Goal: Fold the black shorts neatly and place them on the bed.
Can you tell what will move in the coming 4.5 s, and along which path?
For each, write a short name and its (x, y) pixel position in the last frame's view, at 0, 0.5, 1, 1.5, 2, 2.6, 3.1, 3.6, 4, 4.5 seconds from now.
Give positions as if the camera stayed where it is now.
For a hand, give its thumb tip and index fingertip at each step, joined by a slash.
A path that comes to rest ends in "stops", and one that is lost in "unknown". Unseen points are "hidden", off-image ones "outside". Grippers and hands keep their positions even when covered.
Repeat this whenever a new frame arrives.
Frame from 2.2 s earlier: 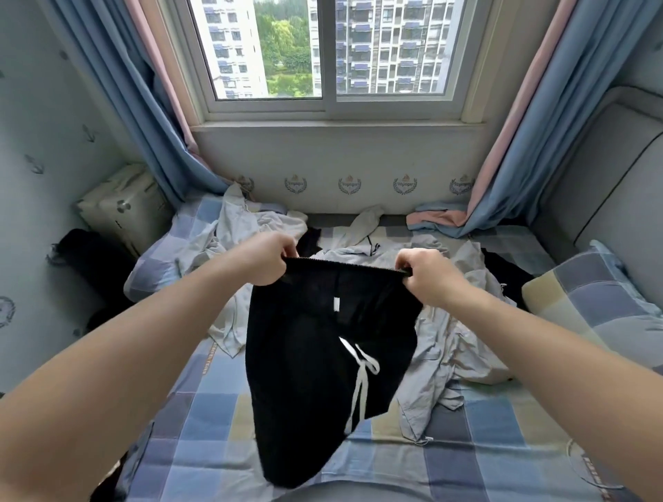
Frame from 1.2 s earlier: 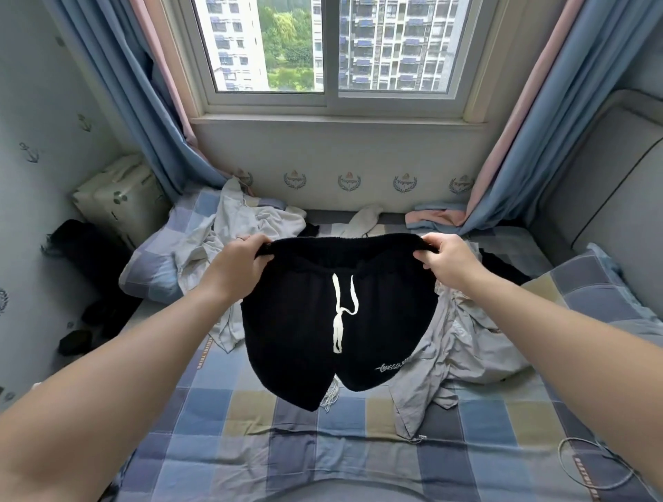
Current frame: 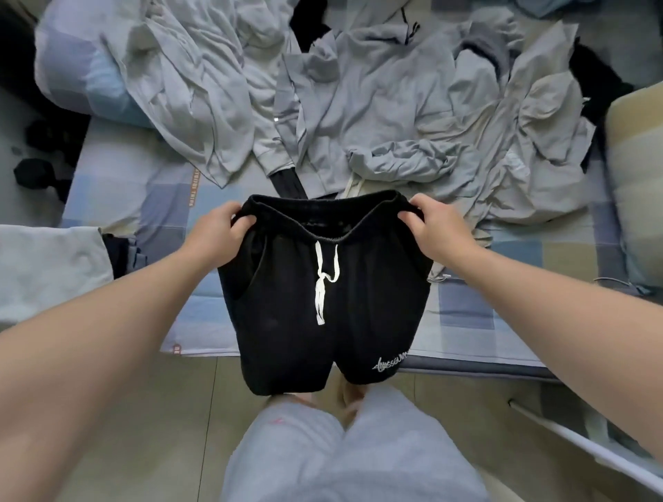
black shorts: (326, 295) (317, 285) (329, 285) (335, 288) (289, 288) (281, 284) (278, 285) (272, 284) (262, 290) (269, 285)
left hand: (253, 212)/(248, 217) (271, 204)/(267, 207) (357, 228)/(361, 212) (370, 216)/(360, 220) (306, 229)/(307, 223) (253, 283)/(241, 272) (242, 334)/(241, 328) (232, 313)/(228, 314) (243, 277)/(230, 268) (260, 234)/(255, 229)
right hand: (401, 209)/(407, 215) (357, 202)/(360, 203) (373, 261)/(388, 254) (398, 289)/(399, 293) (324, 322)/(329, 322) (249, 348)/(268, 326) (268, 341)/(267, 317) (265, 331)/(260, 307) (274, 265)/(269, 239) (284, 232)/(305, 210)

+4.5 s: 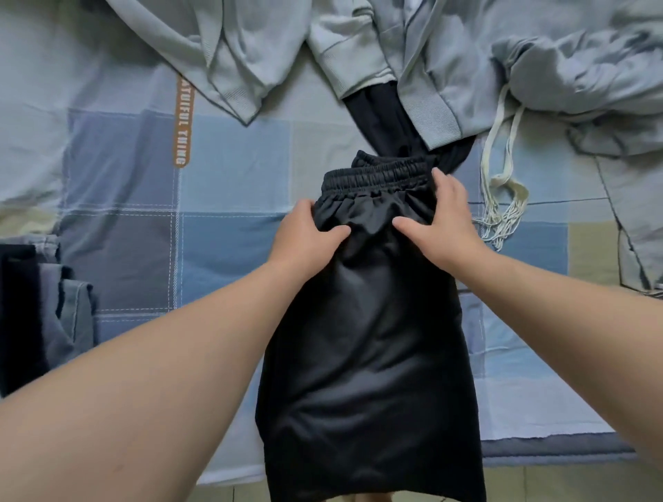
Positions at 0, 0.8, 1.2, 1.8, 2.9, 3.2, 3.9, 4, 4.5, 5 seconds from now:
black shorts: (373, 331) (385, 326) (406, 457) (389, 438) hidden hidden outside outside outside outside
left hand: (345, 224)/(326, 213) (379, 200)/(372, 179) (366, 410)/(372, 382) (386, 493)/(359, 454) unknown
right hand: (395, 218)/(431, 172) (422, 207)/(431, 178) (468, 389)/(444, 374) (447, 432)/(450, 402) unknown

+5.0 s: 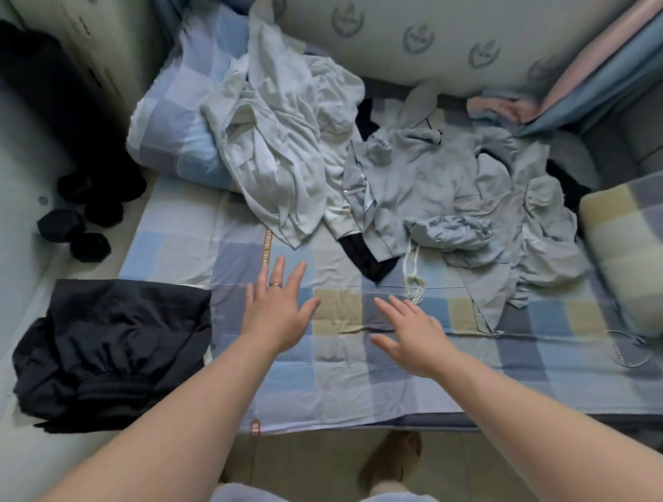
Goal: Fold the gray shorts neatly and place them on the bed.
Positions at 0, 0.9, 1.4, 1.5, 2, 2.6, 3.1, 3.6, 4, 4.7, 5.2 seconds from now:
gray shorts: (456, 236) (456, 236) (456, 236) (456, 233) (504, 247) (613, 307) (516, 233) (624, 273) (662, 314) outside outside
left hand: (315, 292)/(299, 257) (476, 297)/(471, 271) (471, 274)/(470, 254) (472, 266)/(468, 254) (508, 241)/(505, 247) outside (566, 101)/(580, 118) (652, 213)/(647, 226) outside outside outside
right hand: (370, 330)/(375, 293) (525, 311)/(524, 292) (483, 269)/(485, 253) (484, 263)/(481, 256) (532, 245)/(529, 250) outside (630, 221)/(618, 231) outside outside outside outside

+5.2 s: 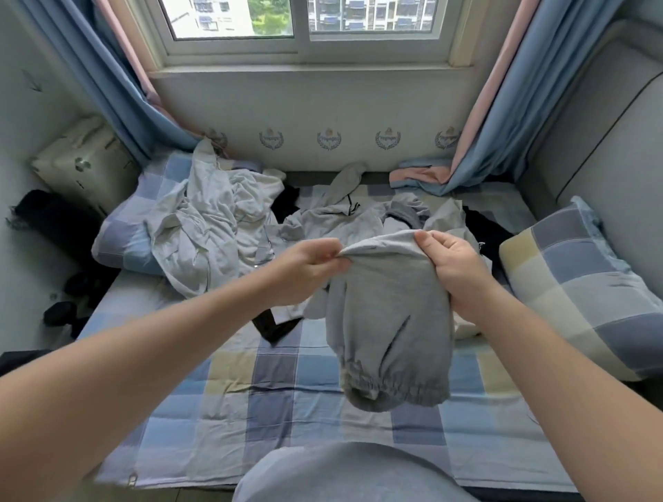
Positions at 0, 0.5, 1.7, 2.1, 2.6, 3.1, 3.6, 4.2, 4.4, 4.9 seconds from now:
gray shorts: (392, 321) (306, 301) (321, 301) (373, 329) (377, 312) (354, 294) (329, 292) (367, 326) (406, 313) (369, 293)
left hand: (347, 262)/(337, 274) (333, 182)/(328, 202) (323, 189)/(316, 194) (335, 229)/(340, 222) (365, 260)/(361, 256) (213, 232)/(216, 237) (218, 261)/(222, 266) (220, 281)/(228, 286) (297, 278)/(293, 272) (333, 260)/(331, 260)
right hand: (414, 229)/(402, 244) (331, 286)/(331, 282) (388, 233)/(379, 225) (402, 261)/(375, 237) (367, 237)/(369, 244) (489, 241)/(470, 242) (443, 222)/(432, 222) (428, 248)/(424, 243) (391, 244)/(392, 248) (392, 222)/(386, 220)

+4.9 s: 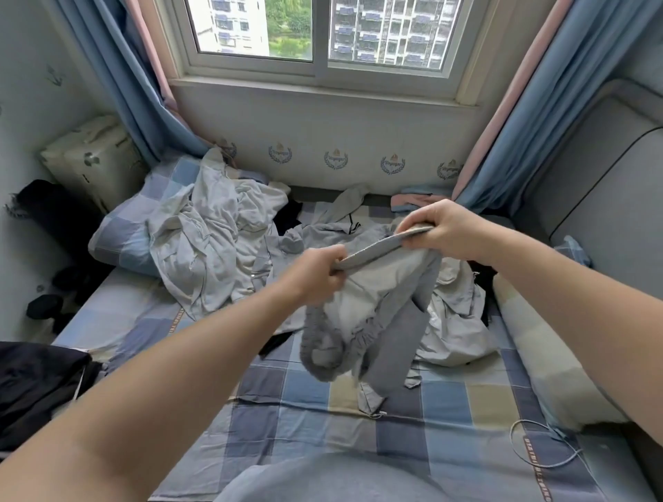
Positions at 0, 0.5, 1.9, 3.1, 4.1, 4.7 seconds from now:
gray shorts: (373, 311) (321, 314) (334, 325) outside (281, 398) (301, 398)
left hand: (339, 275)/(338, 275) (207, 291)/(217, 294) (241, 289)/(236, 279) (74, 390)/(57, 405) (236, 324)/(233, 325) (333, 344)/(338, 335)
right hand: (401, 244)/(396, 241) (479, 244)/(460, 243) (445, 267)/(443, 257) (358, 410)/(374, 426) (336, 327)/(337, 331) (344, 377)/(359, 366)

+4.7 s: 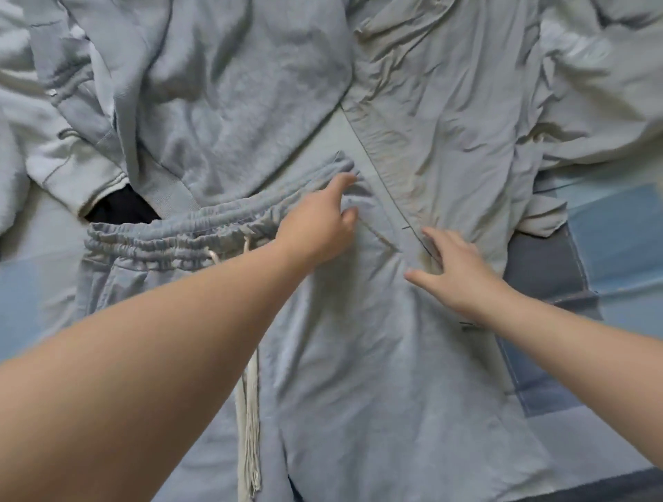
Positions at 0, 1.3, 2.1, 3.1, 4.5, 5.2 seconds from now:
gray shorts: (321, 352) (162, 434) (160, 449) (167, 453) outside (168, 426)
left hand: (351, 206)/(354, 177) (68, 312)/(97, 253) outside outside outside (110, 429)/(99, 417)
right hand: (402, 271)/(422, 231) outside outside outside/(298, 497) (164, 449)/(187, 425) (211, 420)/(244, 398)

